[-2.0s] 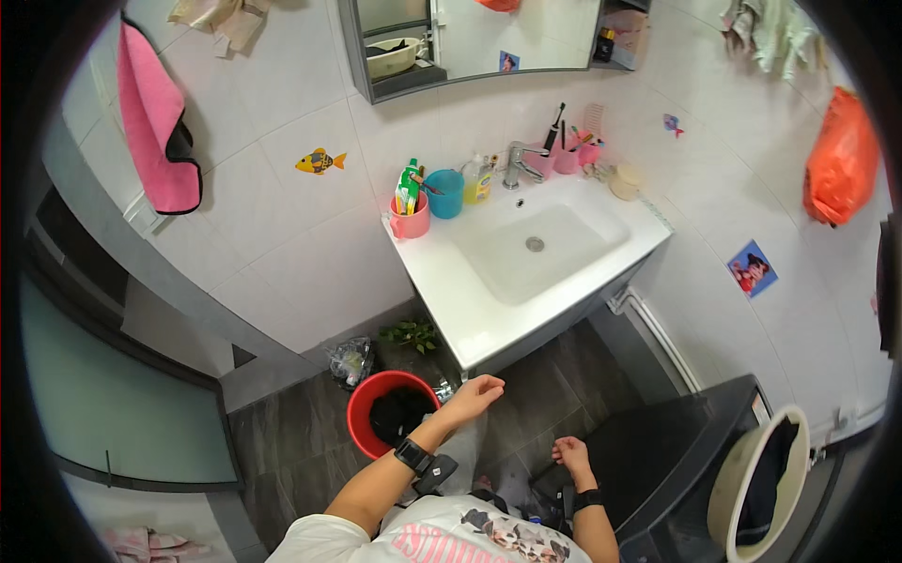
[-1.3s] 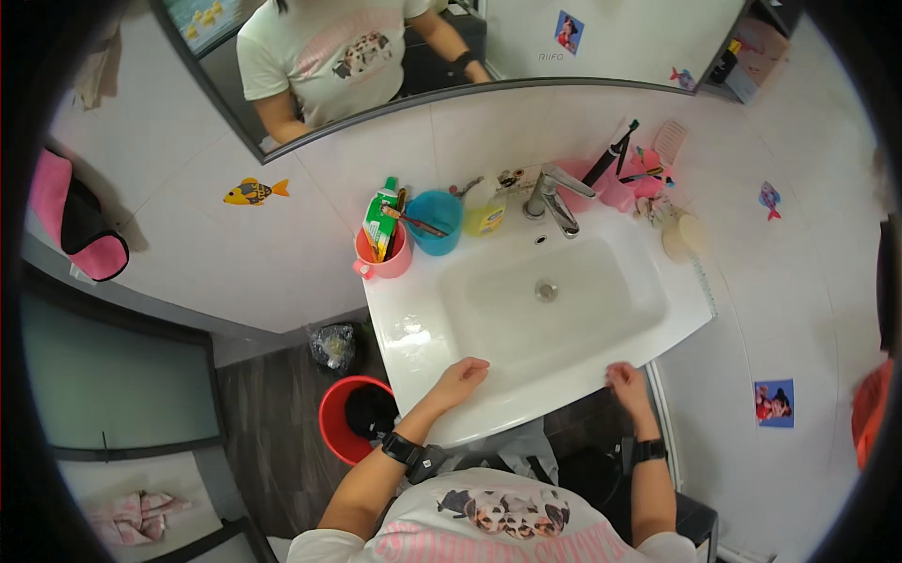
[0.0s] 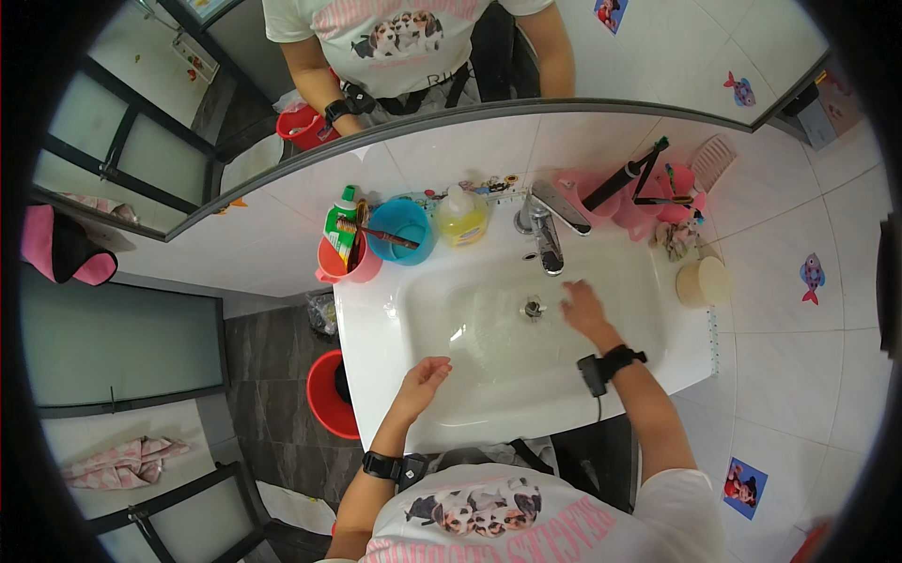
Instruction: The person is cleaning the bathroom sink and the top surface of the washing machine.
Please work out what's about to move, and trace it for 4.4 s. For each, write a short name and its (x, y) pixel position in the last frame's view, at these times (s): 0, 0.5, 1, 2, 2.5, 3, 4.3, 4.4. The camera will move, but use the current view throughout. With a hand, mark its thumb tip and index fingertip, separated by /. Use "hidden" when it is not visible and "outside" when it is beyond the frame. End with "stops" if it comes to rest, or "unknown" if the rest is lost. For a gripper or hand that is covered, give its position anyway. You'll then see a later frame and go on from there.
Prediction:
small yellowish cleaning cloth: (678, 241) (669, 244) (522, 331) (493, 348) (504, 352) (578, 264) (508, 210) (496, 213)
yellow soap pump bottle: (462, 217) (462, 217) (462, 217) (462, 217) (462, 217) (462, 217) (427, 290) (420, 294)
left hand: (446, 369)/(449, 363) (448, 368)/(449, 361) (420, 373)/(424, 365) (476, 320)/(494, 323) (506, 320)/(513, 332) (491, 292)/(486, 290) (398, 299)/(386, 290) (392, 304)/(380, 294)
right hand: (563, 304)/(564, 284) (659, 262)/(658, 253) (533, 346)/(526, 330) (489, 340)/(493, 331) (496, 331)/(500, 328) (577, 265)/(582, 258) (493, 231)/(497, 204) (487, 237)/(489, 211)

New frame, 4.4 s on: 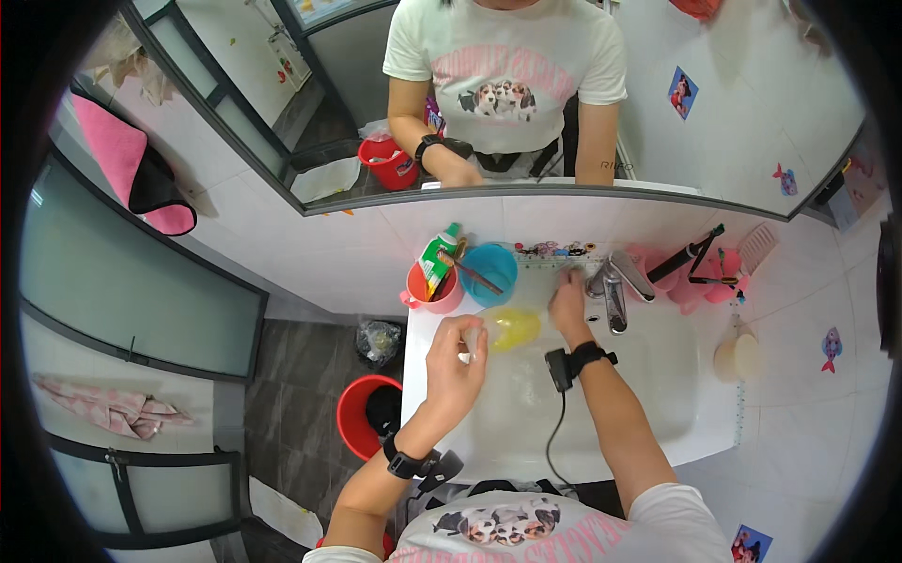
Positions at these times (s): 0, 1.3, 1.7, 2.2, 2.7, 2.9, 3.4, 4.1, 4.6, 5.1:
small yellowish cleaning cloth: (569, 274) (565, 281) (579, 341) (590, 368) (556, 329) (551, 334) (533, 354) (444, 379) (427, 427) (449, 413)
yellow soap pump bottle: (507, 331) (495, 356) (544, 316) (572, 259) (557, 274) stops
coral mug with toothpaste: (433, 286) (433, 286) (433, 286) (433, 286) (435, 283) (433, 281) (432, 287) (333, 333) (327, 342) (366, 334)
blue cup with toothbrush: (488, 273) (488, 273) (488, 273) (488, 273) (488, 273) (488, 273) (487, 274) (369, 299) (359, 307) (408, 305)
left hand: (488, 332)/(480, 322) (484, 354)/(478, 344) (533, 308)/(530, 295) (567, 266)/(566, 240) (453, 308)/(445, 289) (465, 304)/(465, 285) (467, 304)/(470, 293) (365, 335)/(365, 320) (355, 343)/(355, 330) (400, 335)/(403, 320)
right hand: (558, 295)/(563, 272) (568, 296)/(576, 272) (585, 338)/(591, 317) (594, 370)/(602, 348) (555, 330)/(563, 306) (551, 333)/(557, 310) (536, 351)/(545, 334) (440, 388)/(420, 385) (444, 425)/(419, 427) (476, 413)/(445, 409)

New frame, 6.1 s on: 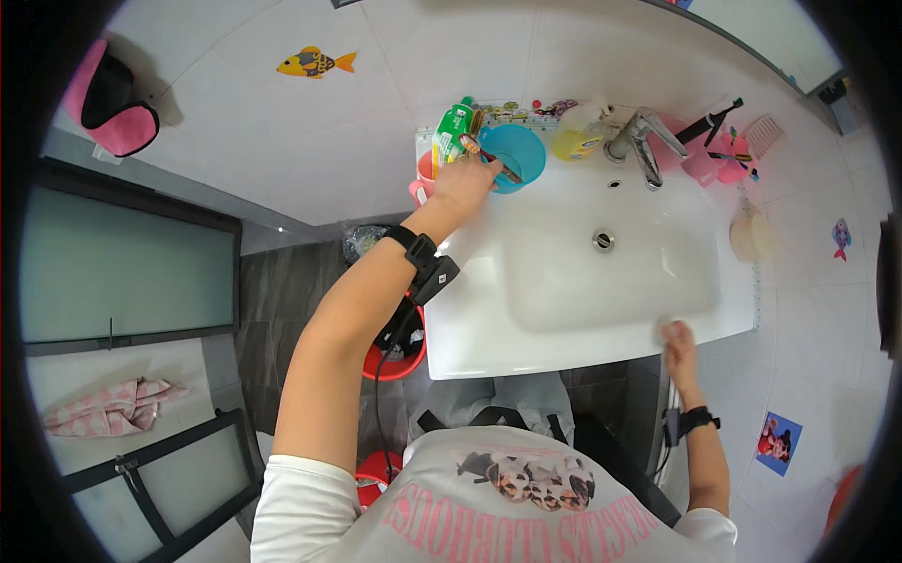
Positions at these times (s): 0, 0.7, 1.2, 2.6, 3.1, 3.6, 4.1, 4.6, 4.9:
small yellowish cleaning cloth: (667, 332) (531, 224) (518, 185) (737, 313) (739, 320) (734, 311) (694, 229) (698, 251) (719, 263)
coral mug with toothpaste: (443, 173) (445, 174) (446, 162) (461, 161) stops
blue cup with toothbrush: (510, 158) (519, 165) (521, 127) stops
round cream jar: (750, 235) (750, 235) (750, 235) (750, 235) (750, 235) (752, 238) (674, 227) (664, 229) (696, 228)
left hand: (490, 186)/(492, 171) (487, 192)/(490, 175) (477, 179)/(490, 144) (501, 209)/(500, 178) (728, 265)/(743, 224) (744, 261)/(760, 217) (677, 255)/(679, 195) (668, 254)/(667, 196) (696, 256)/(701, 198)
right hand: (669, 349)/(658, 332) (533, 216)/(533, 183) (514, 172)/(523, 154) (732, 318)/(743, 300) (736, 328)/(747, 313) (726, 323)/(740, 311) (704, 242)/(706, 224) (709, 256)/(703, 238) (728, 284)/(726, 266)

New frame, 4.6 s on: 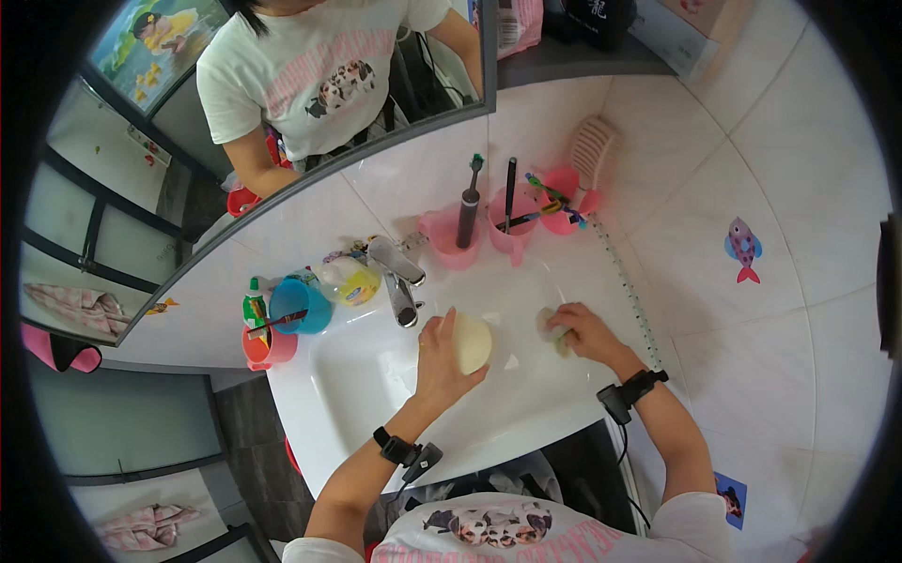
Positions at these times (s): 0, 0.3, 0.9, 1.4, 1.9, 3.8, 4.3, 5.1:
small yellowish cleaning cloth: (555, 329) (597, 326) (601, 417) (583, 395) (551, 355) (514, 311) (533, 313) (526, 309)
round cream jar: (467, 343) (514, 325) (640, 313) stops
pink cup with electric toothbrush: (455, 235) (455, 235) (455, 235) (455, 228) (460, 234) (451, 260) (437, 237) (444, 237)
pink mug with manual toothbrushes: (512, 222) (512, 222) (512, 222) (512, 222) (512, 222) (507, 247) (488, 230) (494, 222)
left hand: (484, 366)/(453, 311) (526, 354)/(506, 290) (632, 343)/(649, 285) (491, 256)/(484, 232) (500, 243)/(500, 233) (505, 257)/(499, 251) (476, 252)/(473, 221) (463, 264)/(466, 235)
right hand: (575, 327)/(557, 313) (616, 345)/(606, 327) (615, 439)/(615, 424) (594, 404)/(591, 387) (559, 362)/(558, 342) (527, 308)/(525, 297) (545, 314)/(544, 302) (539, 308)/(538, 295)

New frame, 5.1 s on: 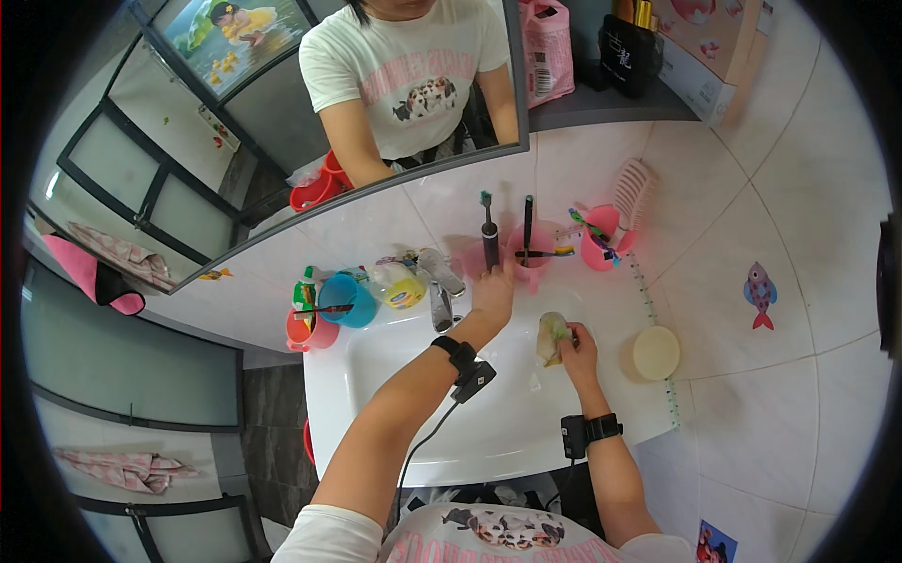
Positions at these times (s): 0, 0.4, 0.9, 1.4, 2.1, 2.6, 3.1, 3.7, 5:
small yellowish cleaning cloth: (551, 338) (548, 338) (573, 355) (611, 315) (609, 276) (569, 321) (566, 389) (531, 394) (463, 375)
bright pink cup with hairbrush: (606, 238) (606, 238) (606, 238) (609, 237) (606, 214) (608, 229) (614, 250) stops
left hand: (498, 288)/(504, 261) (500, 288)/(503, 257) (609, 302)/(620, 284) (605, 274)/(609, 255) (598, 243)/(597, 238) (597, 247)/(602, 237) (603, 284)/(615, 267) (426, 402)/(436, 391) (308, 445)/(309, 436)
right hand: (563, 339)/(564, 327) (560, 341)/(562, 329) (583, 347)/(589, 335) (582, 346)/(599, 322) (581, 260)/(586, 238) (551, 341)/(544, 335) (582, 403)/(579, 392) (541, 403)/(534, 393) (506, 311)/(501, 309)

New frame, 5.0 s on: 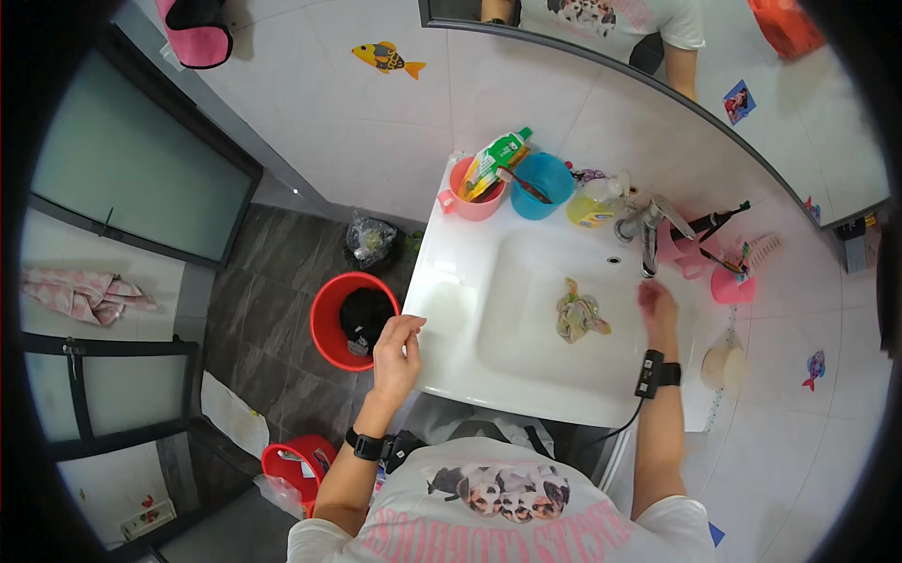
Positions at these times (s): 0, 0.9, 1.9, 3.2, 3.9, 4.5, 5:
small yellowish cleaning cloth: (578, 312) (505, 291) (593, 318) (626, 354) (572, 281) (528, 313) (598, 285)
left hand: (410, 335)/(419, 325) (431, 287)/(404, 258) (460, 282)/(405, 248) (457, 281)/(401, 247) (464, 282)/(407, 249) (464, 282)/(407, 248) (594, 295)/(585, 268)
right hand: (650, 277)/(645, 273) (508, 320)/(503, 299) (573, 350)/(579, 343) (645, 393)/(639, 385) (575, 268)/(574, 262) (509, 356)/(505, 343) (605, 275)/(602, 271)

